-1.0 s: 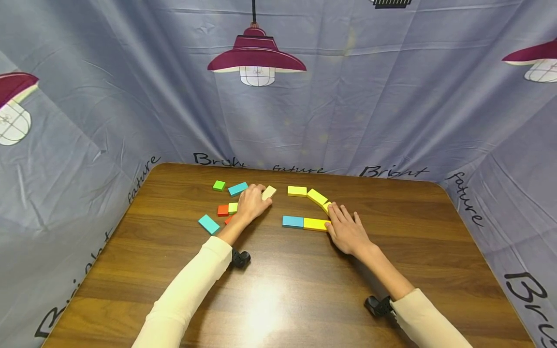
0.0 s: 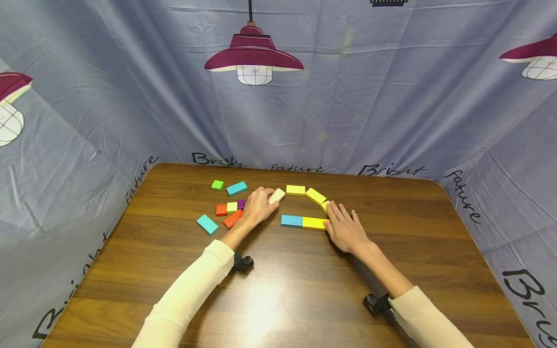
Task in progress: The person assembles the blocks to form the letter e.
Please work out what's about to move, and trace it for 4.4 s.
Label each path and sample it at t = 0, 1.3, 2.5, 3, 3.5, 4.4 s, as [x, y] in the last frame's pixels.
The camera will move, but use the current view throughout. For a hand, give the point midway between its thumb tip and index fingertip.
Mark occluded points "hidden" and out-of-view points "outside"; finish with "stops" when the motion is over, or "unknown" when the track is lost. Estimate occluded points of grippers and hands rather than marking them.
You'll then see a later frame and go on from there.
long turquoise block: [207, 224] [207, 224] [207, 224] [207, 224] [215, 214] [267, 214]
left hand: [281, 197] [281, 196] [211, 216] [210, 224] [219, 216] [271, 214]

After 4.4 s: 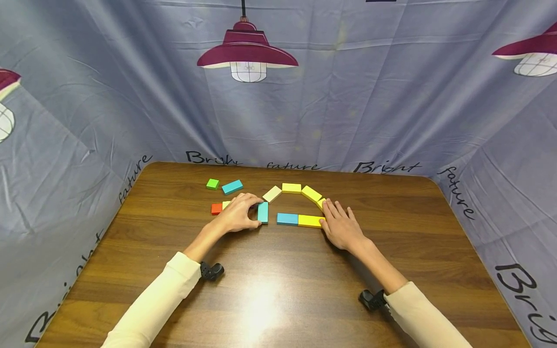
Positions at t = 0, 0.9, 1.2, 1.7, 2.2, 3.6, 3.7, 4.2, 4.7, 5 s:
small red square block: [217, 209] [217, 209] [217, 209] [217, 209] [217, 209] [216, 205] [217, 205] [246, 200] [269, 210] [272, 213]

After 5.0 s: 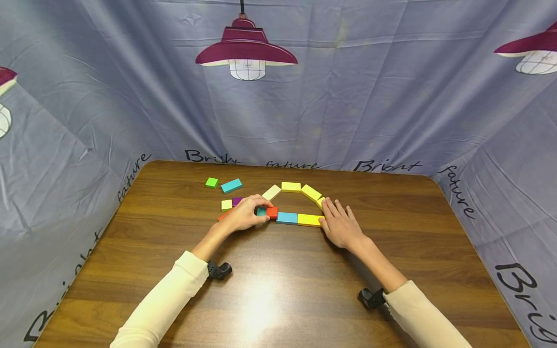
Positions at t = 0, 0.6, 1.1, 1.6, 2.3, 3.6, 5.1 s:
long red block: [222, 217] [222, 217] [222, 217] [222, 217] [222, 217] [230, 217] [246, 230]
left hand: [276, 213] [276, 215] [275, 215] [275, 215] [275, 215] [234, 217] [250, 232]

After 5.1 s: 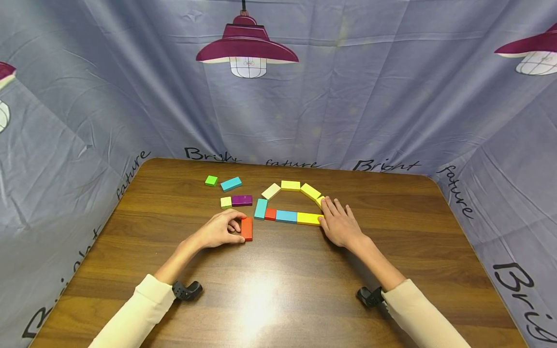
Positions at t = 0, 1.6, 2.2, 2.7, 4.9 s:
long red block: [246, 228] [259, 229] [259, 230] [260, 230] [259, 224]
left hand: [249, 230] [262, 231] [263, 232] [264, 232] [244, 200]

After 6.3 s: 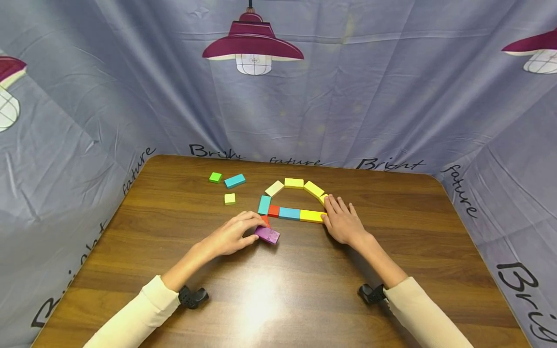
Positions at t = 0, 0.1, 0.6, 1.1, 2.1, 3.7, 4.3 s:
long purple block: [267, 234] [270, 240] [274, 248] [276, 247] stops
left hand: [267, 233] [270, 238] [275, 244] [277, 244] [277, 243] [277, 239] [241, 183]

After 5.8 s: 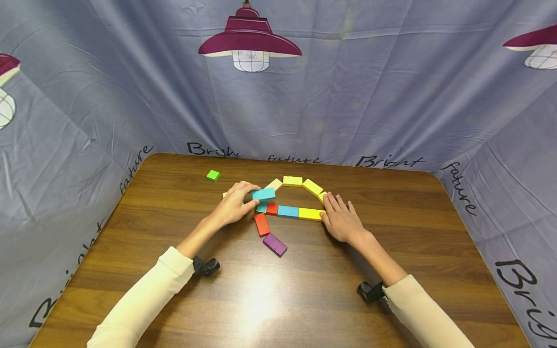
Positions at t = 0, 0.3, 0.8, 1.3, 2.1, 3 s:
long light blue block: [264, 194] [281, 215] [298, 239] [300, 250] [299, 254] [297, 257]
left hand: [264, 195] [282, 215] [298, 240] [300, 251] [298, 255] [296, 257]

